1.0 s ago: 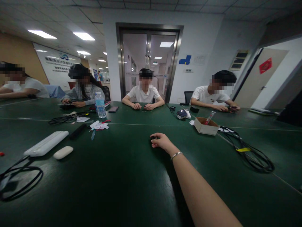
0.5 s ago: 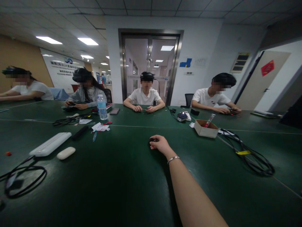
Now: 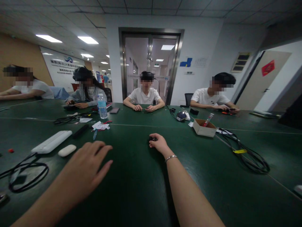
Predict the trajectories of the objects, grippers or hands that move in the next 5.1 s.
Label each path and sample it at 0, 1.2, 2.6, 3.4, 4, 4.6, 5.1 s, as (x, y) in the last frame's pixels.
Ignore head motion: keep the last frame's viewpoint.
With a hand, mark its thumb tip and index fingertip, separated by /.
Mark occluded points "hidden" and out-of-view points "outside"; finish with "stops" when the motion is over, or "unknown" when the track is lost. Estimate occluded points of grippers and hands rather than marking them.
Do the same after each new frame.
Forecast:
right hand: (150, 142)/(149, 136) (147, 139)/(148, 133) (149, 137)/(150, 134) (148, 138)/(149, 134) (150, 130)/(151, 138) stops

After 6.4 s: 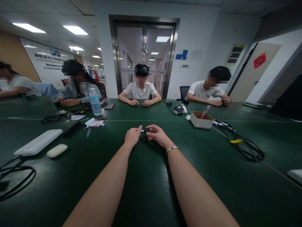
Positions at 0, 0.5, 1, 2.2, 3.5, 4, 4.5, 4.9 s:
left hand: (142, 126)/(140, 136) (140, 125)/(142, 135) (143, 127)/(141, 131) (143, 127)/(142, 132) (143, 129)/(143, 127) (143, 127)/(141, 133) stops

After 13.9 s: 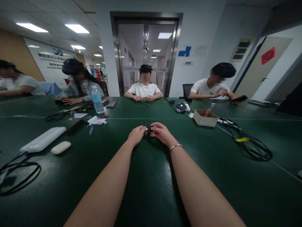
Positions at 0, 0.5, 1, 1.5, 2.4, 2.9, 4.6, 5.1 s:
small black gadget with silver end: (149, 129) (149, 129) (149, 129) (149, 129) (149, 129) (149, 130) (103, 181) (143, 129)
left hand: (146, 126)/(146, 133) (145, 127)/(147, 133) (145, 125)/(146, 133) (145, 126)/(146, 133) (145, 125)/(145, 135) (148, 126)/(145, 134) (104, 183)/(107, 180) (147, 128)/(145, 129)
right hand: (150, 128)/(152, 125) (150, 128)/(152, 125) (150, 128)/(152, 126) (150, 128)/(152, 125) (151, 128)/(152, 125) (145, 136)/(146, 131) unknown

